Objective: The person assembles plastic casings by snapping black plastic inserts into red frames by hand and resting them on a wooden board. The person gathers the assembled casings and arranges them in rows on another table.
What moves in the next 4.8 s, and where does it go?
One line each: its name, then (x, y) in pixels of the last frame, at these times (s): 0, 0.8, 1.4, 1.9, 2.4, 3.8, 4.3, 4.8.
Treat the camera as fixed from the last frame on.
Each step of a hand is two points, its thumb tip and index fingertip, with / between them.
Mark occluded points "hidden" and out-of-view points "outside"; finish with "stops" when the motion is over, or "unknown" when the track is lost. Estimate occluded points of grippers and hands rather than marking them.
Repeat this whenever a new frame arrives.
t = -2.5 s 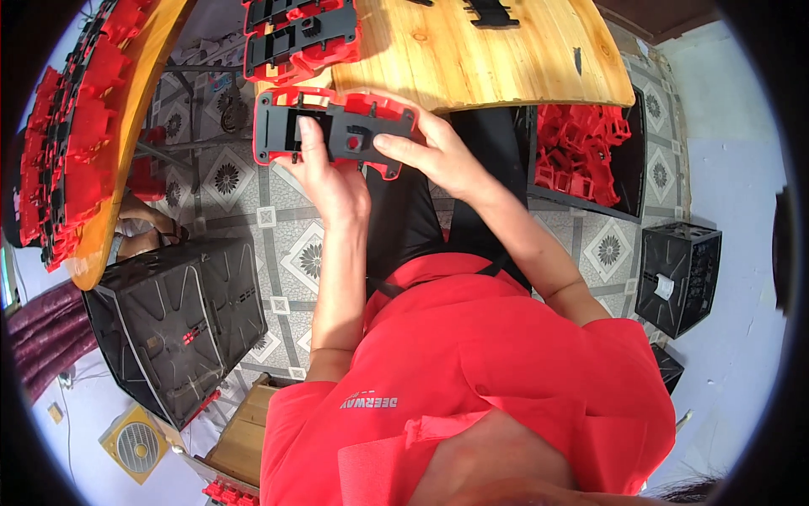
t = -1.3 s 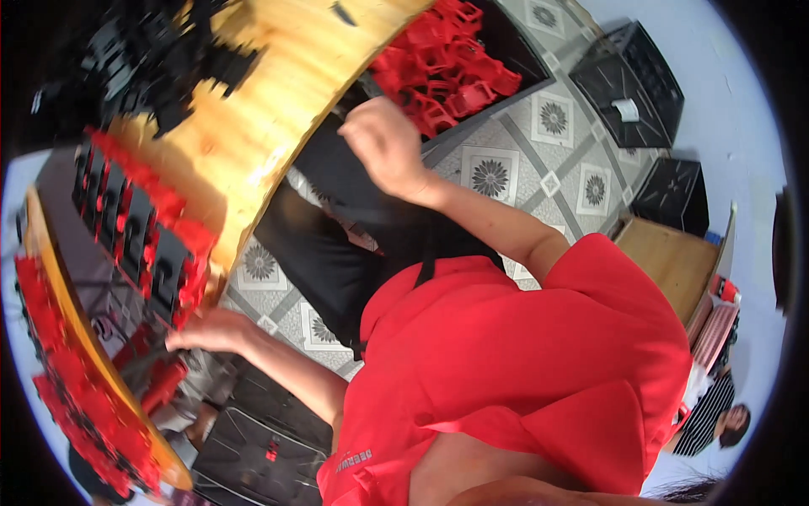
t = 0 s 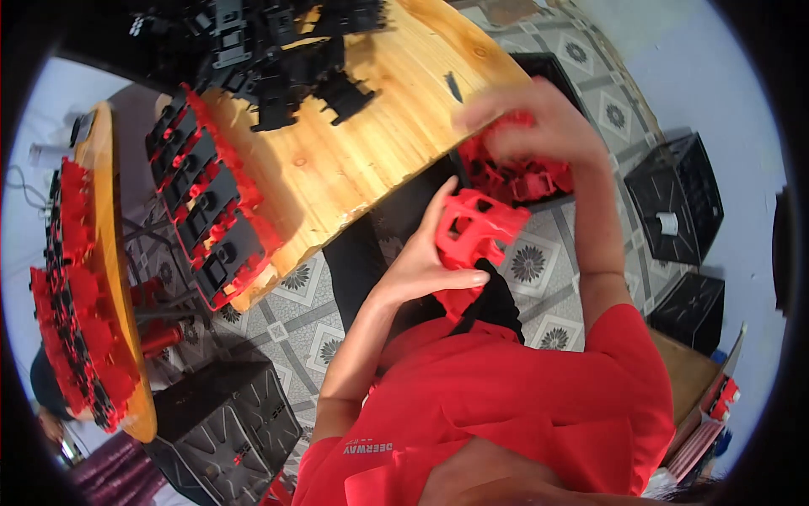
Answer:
red plastic frame: (473, 243) (385, 249) (367, 221) (356, 238) (355, 225) (302, 149) (316, 130) (310, 142)
black plastic insert: hidden (428, 80) (429, 92) (354, 230) (353, 222) (295, 130) (304, 116) (299, 126)
black plastic insert: (344, 96) (344, 96) (344, 96) (344, 96) (344, 96) (432, 66) (447, 68) (447, 68)
left hand: (488, 279)/(455, 177) (345, 259)/(355, 211) (318, 225)/(331, 191) (318, 221)/(329, 185) (340, 229)/(310, 188) (283, 133)/(264, 155) (269, 151)/(286, 158) (403, 224)/(351, 201)
right hand: (492, 156)/(469, 121) (452, 115)/(450, 105) (444, 117)/(433, 97) (404, 249)/(375, 240) (383, 215)/(371, 160) (457, 71)/(466, 63) (519, 146)/(516, 146) (464, 149)/(472, 144)

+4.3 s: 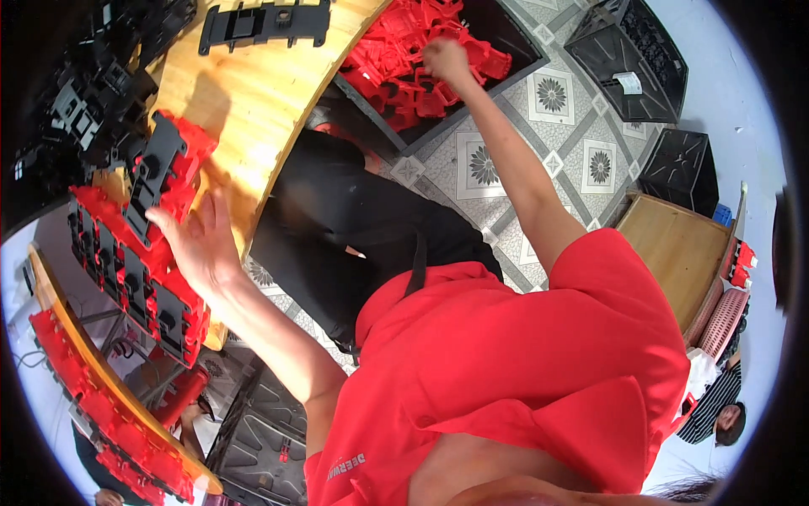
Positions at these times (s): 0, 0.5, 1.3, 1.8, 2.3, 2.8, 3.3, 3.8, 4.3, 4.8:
red plastic frame: (174, 175) (175, 190) (175, 190) (175, 190) (175, 190) (175, 190) (175, 190) (175, 190) (169, 196) (148, 198)
black plastic insert: (153, 175) (154, 187) (154, 187) (154, 187) (154, 187) (154, 187) (154, 187) (154, 187) (150, 192) (137, 197)
black plastic insert: (265, 24) (265, 24) (265, 24) (265, 24) (276, 25) (256, 224) (263, 223) (272, 245) (214, 243) (179, 216)
red plastic frame: hidden hidden (398, 68) (341, 221) (287, 218) (273, 206) (264, 234) (277, 247) (223, 246) (190, 217)
left hand: (146, 224)/(177, 206) (291, 220)/(233, 225) (368, 198)/(352, 176) (327, 270)/(356, 174) (287, 239)/(283, 201) (287, 221)/(245, 191) (261, 242)/(240, 199) (288, 247)/(254, 232) (218, 240)/(228, 235) (183, 228)/(197, 203)
right hand: (412, 56)/(411, 57) (361, 83)/(368, 73) (414, 65)/(416, 51) (351, 141)/(324, 116) (300, 29)/(290, 12) (318, 236)/(283, 228) (314, 240)/(277, 232) (289, 227)/(241, 157) (165, 157)/(150, 112) (199, 23)/(191, 13)

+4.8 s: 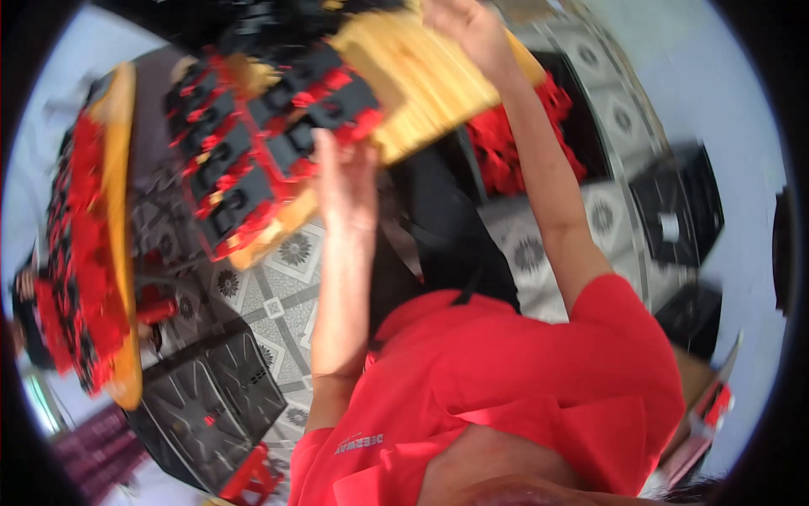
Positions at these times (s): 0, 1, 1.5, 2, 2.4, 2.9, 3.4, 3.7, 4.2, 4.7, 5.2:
red plastic frame: hidden (496, 178) (489, 191) (447, 225) (441, 227) (436, 201) (443, 187) (439, 187) (432, 194) (446, 197) (456, 160)
black plastic insert: hidden hidden hidden (283, 36) (435, 52) (452, 76) (480, 121) (462, 156) (441, 187) (450, 194) (452, 157)
left hand: (318, 135)/(333, 130) (406, 222)/(401, 206) (482, 203)/(451, 141) (429, 224)/(401, 176) (421, 219)/(409, 179) (415, 197)/(395, 170) (413, 177)/(408, 161) (411, 178)/(407, 160) (415, 182)/(395, 156) (436, 189)/(403, 149) (416, 145)/(397, 131)
right hand: (436, 13)/(425, 1) (504, 156)/(503, 151) (510, 157)/(489, 128) (301, 32)/(297, 7) (448, 71)/(445, 48) (433, 87)/(433, 69) (498, 125)/(497, 99) (499, 175)/(478, 156) (480, 222)/(455, 208) (469, 155)/(465, 124) (497, 170)/(489, 126)

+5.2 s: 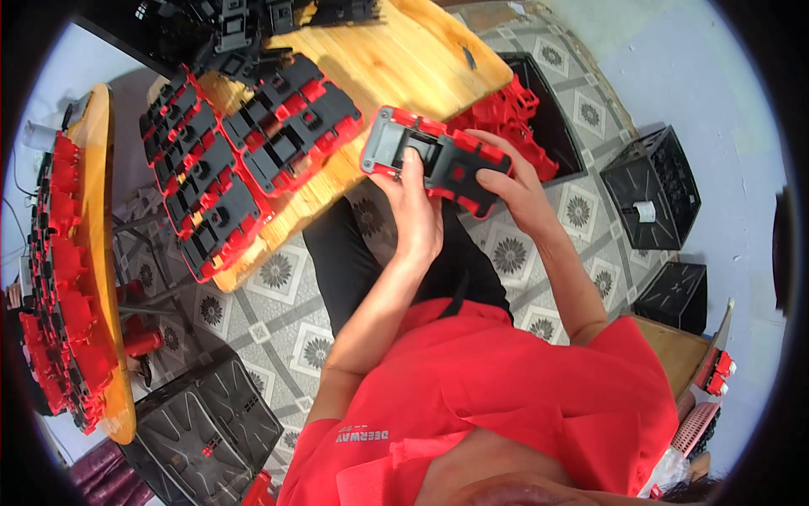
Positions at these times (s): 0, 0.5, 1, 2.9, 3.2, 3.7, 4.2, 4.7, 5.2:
red plastic frame: (439, 162) (398, 70) (384, 63) stops
black plastic insert: (435, 159) (393, 51) (380, 46) stops
red plastic frame: hidden hidden hidden (432, 210) (430, 200) (415, 181) (413, 188) (426, 175) (500, 110)
black plastic insert: hidden hidden hidden (345, 1) outside (448, 162) (424, 176) (421, 174) (500, 100)
left hand: (399, 150)/(377, 138) (437, 192)/(428, 172) (439, 204)/(435, 186) (386, 223)/(412, 159) (383, 207)/(400, 156) (386, 171)/(396, 144) (387, 178)/(386, 144) (405, 170)/(379, 143) (458, 146)/(407, 111)
right hand: (480, 169)/(468, 128) (425, 27)/(416, 33) (513, 126)/(519, 121) (355, 2)/outside outside (483, 194)/(467, 170) (460, 208)/(445, 189) (467, 203)/(475, 142) (531, 117)/(531, 87)

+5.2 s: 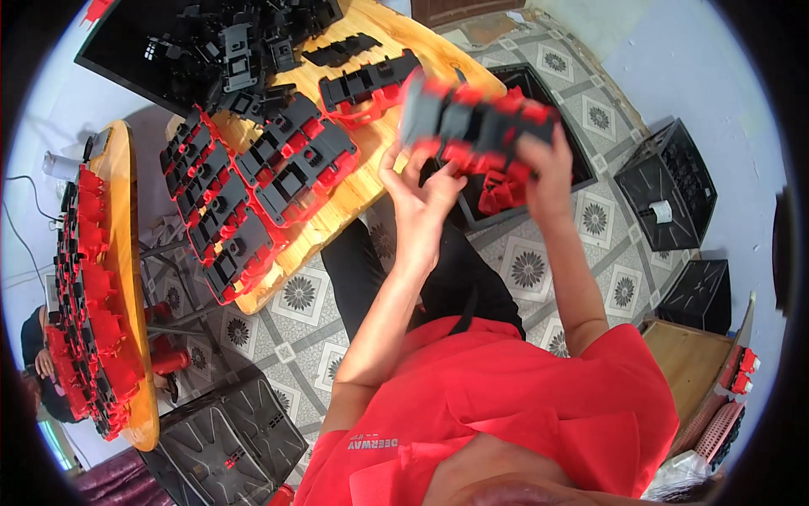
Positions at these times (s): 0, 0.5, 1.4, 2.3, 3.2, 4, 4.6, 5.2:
red plastic frame: (372, 99) (389, 98) (394, 112) stops
black plastic insert: (368, 81) (385, 83) (387, 102) stops
red plastic frame: (480, 133) (429, 37) (364, 80) stops
black plastic insert: (478, 123) (425, 21) (357, 71) stops
red plastic frame: hidden hidden hidden (516, 279) (434, 241) (423, 222) (425, 207) (449, 192)
black plastic insert: (341, 51) (341, 51) (341, 51) (341, 51) hidden (429, 209) (421, 204) (444, 211)
left hand: (447, 171)/(400, 140) (406, 91)/(410, 64) (461, 217)/(465, 194) (478, 205)/(504, 173) (374, 219)/(400, 198) (379, 205)/(377, 178) (385, 195)/(384, 177) (399, 190)/(395, 162)
right hand: (517, 134)/(517, 103) (449, 13)/(445, 18) (506, 138)/(507, 135) (582, 216)/(584, 225) (374, 18)/(372, 14) (453, 243)/(449, 227) (474, 229)/(470, 181) (487, 224)/(486, 168)

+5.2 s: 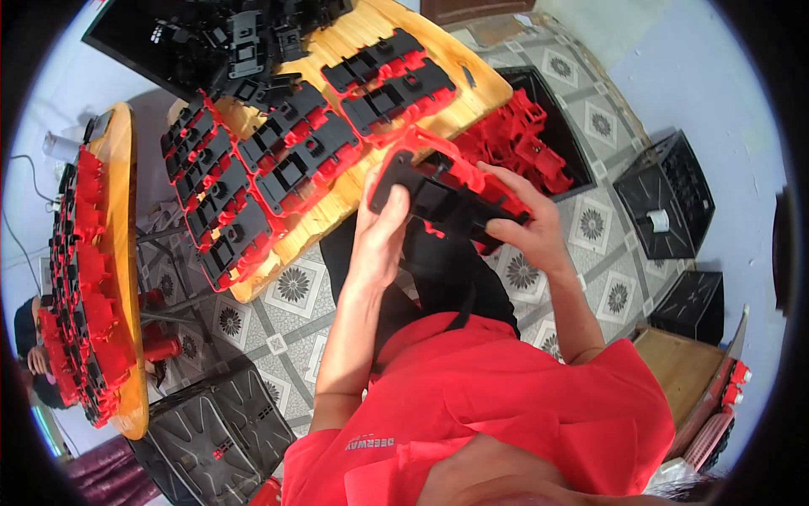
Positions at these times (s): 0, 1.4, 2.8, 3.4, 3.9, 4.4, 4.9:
red plastic frame: (450, 187) (416, 100) stops
black plastic insert: (445, 205) (409, 88) stops
red plastic frame: hidden (498, 196) (373, 220) (289, 254) (361, 261) (357, 195) (357, 184)
black plastic insert: hidden hidden (267, 92) (340, 88) (362, 132) (471, 49) (375, 164)
left hand: (403, 181)/(400, 154) (241, 113)/(238, 96) (359, 241)/(334, 187) (241, 296)/(254, 190) (339, 279)/(329, 198) (284, 199)/(316, 145) (304, 170)/(332, 131)
right hand: (489, 219)/(490, 164) (498, 189)/(502, 180) (297, 81)/(274, 86) (353, 105)/(329, 65) (420, 89)/(396, 48) (496, 85)/(497, 59) (415, 214)/(419, 185)

